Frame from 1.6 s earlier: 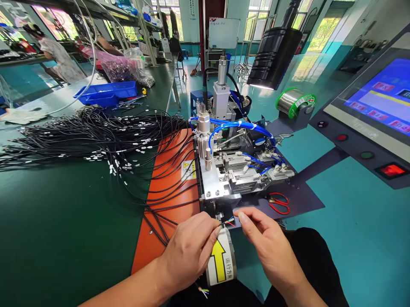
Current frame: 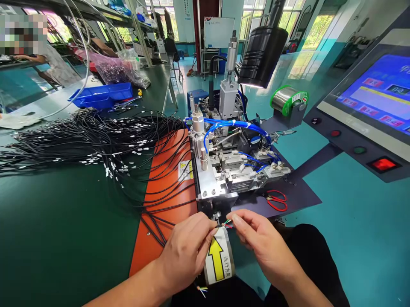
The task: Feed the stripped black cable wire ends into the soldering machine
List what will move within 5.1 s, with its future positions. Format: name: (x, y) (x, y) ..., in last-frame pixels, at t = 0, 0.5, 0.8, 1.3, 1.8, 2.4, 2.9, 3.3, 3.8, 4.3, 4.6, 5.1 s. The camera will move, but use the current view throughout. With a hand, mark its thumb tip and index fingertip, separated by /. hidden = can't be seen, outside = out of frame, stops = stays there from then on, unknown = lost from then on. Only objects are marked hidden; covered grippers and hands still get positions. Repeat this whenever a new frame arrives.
black cable with stripped wire ends: (222, 224) (221, 225) (221, 226) (219, 225) (216, 215) stops
left hand: (213, 232)/(218, 233) (214, 233)/(219, 235) (214, 234)/(218, 236) (213, 231)/(219, 233) (203, 225)/(216, 219) (200, 224)/(214, 219) stops
right hand: (234, 215)/(226, 221) (231, 214)/(229, 229) (229, 216)/(231, 232) (226, 215)/(228, 228) (223, 207)/(222, 217) stops

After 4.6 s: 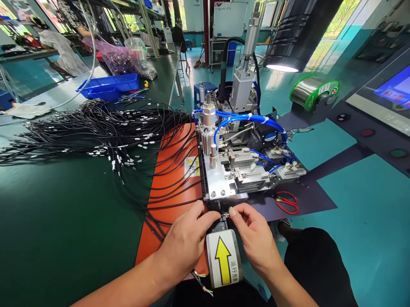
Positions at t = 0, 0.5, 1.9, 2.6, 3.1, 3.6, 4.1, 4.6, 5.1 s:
left hand: (207, 223)/(221, 219) (207, 222)/(221, 220) (208, 224)/(219, 222) (210, 226)/(219, 222) (212, 225)/(219, 223) (211, 226)/(219, 223) (210, 226)/(219, 223) (208, 224)/(216, 224) (201, 226)/(210, 226)

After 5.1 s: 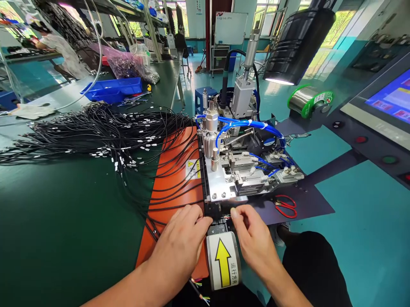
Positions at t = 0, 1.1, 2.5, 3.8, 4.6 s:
black cable with stripped wire ends: (218, 219) (182, 210) stops
black cable with stripped wire ends: (199, 294) (233, 233) (228, 223) (228, 228) (229, 229)
left hand: (202, 227)/(211, 228) (226, 237)/(230, 241) (220, 232)/(223, 240) (223, 234)/(230, 235) (224, 238)/(231, 240)
right hand: (233, 214)/(232, 223) (243, 242)/(244, 226) (242, 224)/(239, 232) (248, 229)/(243, 227) (236, 230)/(228, 228)

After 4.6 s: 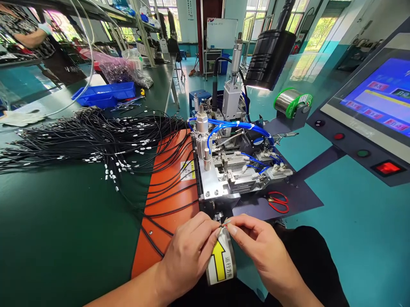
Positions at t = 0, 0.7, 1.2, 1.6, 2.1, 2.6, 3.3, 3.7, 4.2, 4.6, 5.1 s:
left hand: (218, 234)/(224, 236) (217, 233)/(223, 237) (215, 228)/(220, 233) (215, 232)/(218, 240) (214, 232)/(214, 245) (213, 234)/(215, 244) (216, 232)/(220, 236) stops
right hand: (228, 225)/(222, 224) (226, 225)/(222, 226) (222, 220)/(219, 222) (221, 222)/(218, 227) (223, 227)/(220, 231) (221, 226)/(219, 232) (234, 217)/(227, 214) (233, 217)/(226, 214) (233, 223)/(227, 223) (229, 221)/(228, 228) (226, 217)/(233, 233)

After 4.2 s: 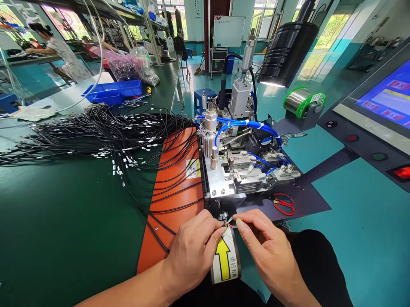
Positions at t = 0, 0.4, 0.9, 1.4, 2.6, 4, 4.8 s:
black cable with stripped wire ends: (226, 224) (226, 224) (227, 225) (227, 226) (226, 225) (222, 215) (221, 216)
left hand: (220, 229)/(224, 235) (220, 229)/(225, 235) (221, 230)/(225, 235) (221, 232)/(227, 235) (221, 230)/(226, 236) (206, 224)/(222, 220) (206, 222)/(220, 219)
right hand: (239, 222)/(233, 223) (236, 220)/(234, 227) (232, 216)/(239, 233) (234, 216)/(241, 231) (234, 217)/(237, 231) (230, 207)/(228, 218) (230, 206)/(226, 217)

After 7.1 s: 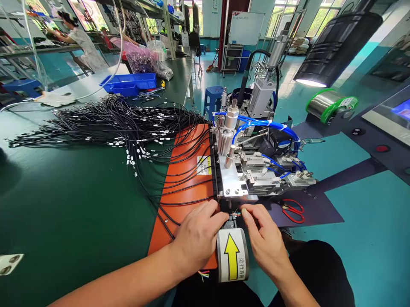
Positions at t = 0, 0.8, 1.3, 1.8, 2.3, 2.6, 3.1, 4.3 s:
black cable with stripped wire ends: (231, 216) (231, 215) (231, 215) (231, 215) (227, 216) (225, 217) (192, 191) (192, 191)
black cable with stripped wire ends: (200, 273) (200, 273) (200, 273) (200, 273) (200, 273) (196, 268) (225, 238) (232, 217)
left hand: (218, 223)/(228, 222) (218, 222)/(229, 222) (219, 222)/(229, 221) (215, 222)/(230, 221) (212, 221)/(222, 222) (209, 224)/(221, 222) (221, 246)/(223, 254) (227, 222)/(229, 230)
right hand: (245, 212)/(239, 213) (241, 209)/(238, 217) (239, 207)/(238, 219) (241, 207)/(239, 220) (243, 211)/(240, 221) (193, 274)/(202, 271) (236, 246)/(227, 250) (248, 235)/(247, 216)

